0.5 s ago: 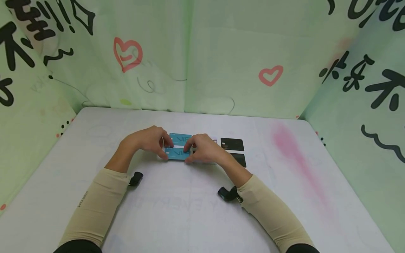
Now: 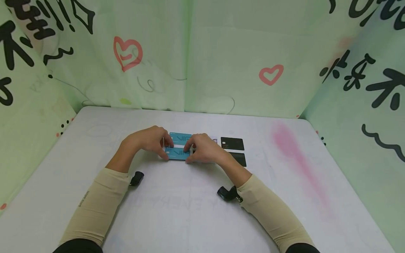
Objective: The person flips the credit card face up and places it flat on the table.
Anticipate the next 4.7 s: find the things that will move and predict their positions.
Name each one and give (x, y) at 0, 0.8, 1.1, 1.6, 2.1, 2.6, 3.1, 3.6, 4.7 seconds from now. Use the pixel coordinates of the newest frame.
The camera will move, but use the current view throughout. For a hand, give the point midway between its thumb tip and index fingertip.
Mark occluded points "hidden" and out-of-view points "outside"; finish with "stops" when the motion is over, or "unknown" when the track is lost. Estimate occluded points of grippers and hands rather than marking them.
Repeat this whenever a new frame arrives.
left hand: (177, 153) (177, 151) (179, 151) (186, 150) (195, 151) (202, 153) stops
right hand: (191, 156) (191, 154) (193, 152) (202, 148) (213, 149) (221, 153) (221, 156) stops

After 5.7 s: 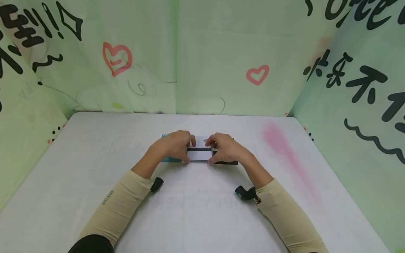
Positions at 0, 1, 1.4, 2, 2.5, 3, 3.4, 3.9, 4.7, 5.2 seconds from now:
white card with magnetic stripe: (199, 153) (201, 149) (201, 148) (205, 146) (207, 145) (210, 147) (209, 147) (206, 148) (203, 148) (201, 148)
right hand: (213, 153) (215, 150) (216, 148) (218, 144) (218, 141) (217, 141) (214, 144) (211, 148) (208, 150) (208, 151)

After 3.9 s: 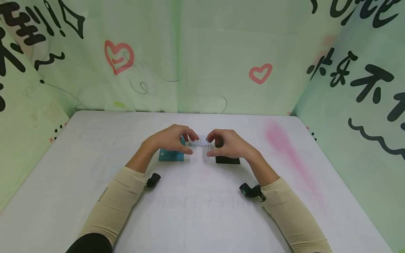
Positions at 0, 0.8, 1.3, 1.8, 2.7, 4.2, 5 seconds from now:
white card with magnetic stripe: (208, 147) (205, 147) (203, 147) (203, 149) (201, 152) (200, 154) (202, 158)
left hand: (200, 145) (200, 146) (202, 146) (201, 147) (199, 151) (197, 155) (201, 151)
right hand: (213, 147) (210, 149) (210, 150) (210, 151) (214, 156) (214, 157) (217, 152)

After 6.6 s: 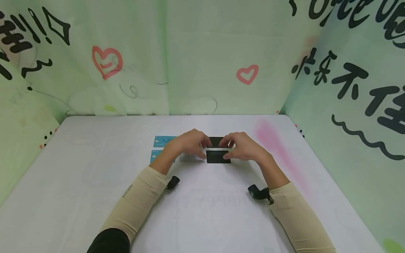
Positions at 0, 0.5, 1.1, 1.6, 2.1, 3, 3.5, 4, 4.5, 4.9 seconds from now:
black VIP card: (218, 157) (218, 157) (218, 157) (218, 157) (218, 157) (218, 157) (219, 157) (219, 154) (220, 151) (223, 150)
right hand: (228, 151) (230, 152) (230, 154) (231, 156) (231, 156) (230, 157) (231, 156) (232, 154) (232, 149) (235, 146)

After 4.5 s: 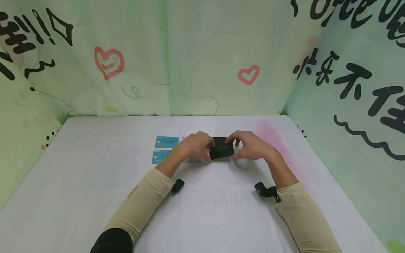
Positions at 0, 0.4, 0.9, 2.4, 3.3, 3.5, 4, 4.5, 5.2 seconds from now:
black VIP card: (221, 151) (225, 150) (229, 148) (233, 148) (230, 149) (228, 150) (226, 151) (224, 151) (222, 152)
right hand: (234, 150) (237, 146) (240, 143) (237, 143) (233, 149) (232, 151) (230, 152) (229, 153) (227, 155)

